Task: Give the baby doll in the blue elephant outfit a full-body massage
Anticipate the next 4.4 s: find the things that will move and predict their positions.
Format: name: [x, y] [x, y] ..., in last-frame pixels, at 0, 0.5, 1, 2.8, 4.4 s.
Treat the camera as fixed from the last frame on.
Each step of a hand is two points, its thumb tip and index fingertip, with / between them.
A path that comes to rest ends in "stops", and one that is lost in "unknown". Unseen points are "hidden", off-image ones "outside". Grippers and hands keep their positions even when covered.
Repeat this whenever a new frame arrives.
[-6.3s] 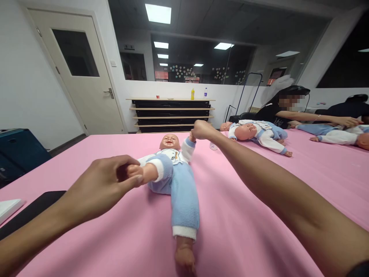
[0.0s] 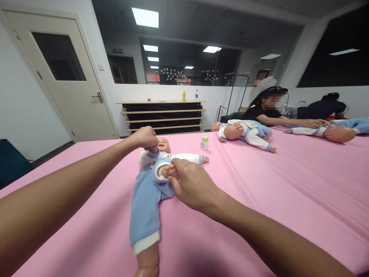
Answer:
left hand: [156, 148]/[155, 146] [106, 169]/[105, 169] [127, 139]/[122, 141] [155, 142]/[151, 140] [131, 136]/[125, 136]
right hand: [176, 174]/[176, 174] [223, 226]/[226, 230] [212, 189]/[215, 191] [187, 178]/[184, 178] [203, 187]/[203, 189]

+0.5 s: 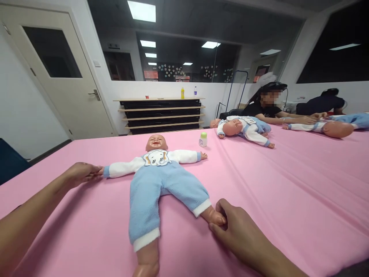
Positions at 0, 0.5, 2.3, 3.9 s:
left hand: [102, 167]/[102, 167] [124, 136]/[118, 139] [152, 140]/[148, 137] [128, 133]/[122, 133]
right hand: [220, 221]/[223, 225] [209, 185]/[212, 187] [184, 174]/[181, 174] [200, 182]/[200, 185]

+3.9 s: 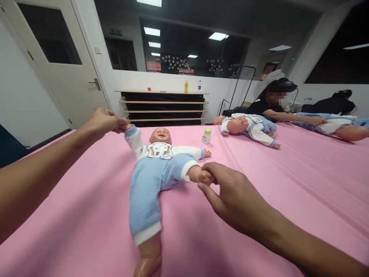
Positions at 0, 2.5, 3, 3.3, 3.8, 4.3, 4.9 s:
right hand: [207, 182]/[207, 185] [212, 234]/[218, 240] [209, 242]/[215, 250] [222, 174]/[218, 174] [210, 152]/[210, 153] [210, 149]/[207, 150] [208, 146]/[206, 151]

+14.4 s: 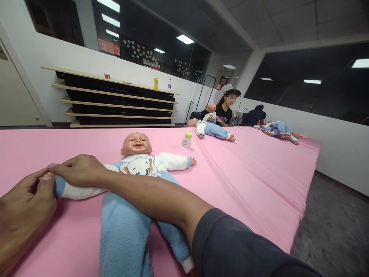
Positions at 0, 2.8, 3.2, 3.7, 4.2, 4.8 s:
baby doll in blue elephant outfit: [137, 189] [143, 188] [151, 199] [155, 200] [155, 207] [159, 208]
right hand: [50, 169]/[56, 173] [233, 175]/[226, 161] [216, 265]/[208, 232] outside outside outside

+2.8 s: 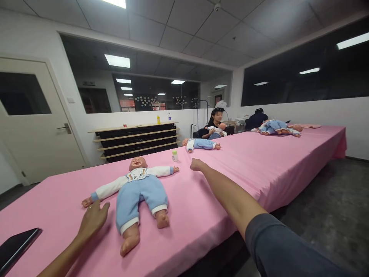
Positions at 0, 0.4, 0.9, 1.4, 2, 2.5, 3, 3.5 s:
left hand: [108, 200]/[105, 198] [127, 222]/[123, 212] [143, 233]/[144, 228] [137, 240]/[146, 232] [153, 227]/[158, 211] [168, 209]/[169, 199] [168, 211]/[168, 201] [173, 215]/[170, 200]
right hand: [195, 170]/[194, 163] [161, 203]/[163, 193] [153, 223]/[156, 216] [157, 227]/[159, 219] [166, 224]/[161, 218] [170, 214]/[164, 208] [170, 210]/[165, 216] [169, 209]/[167, 214]

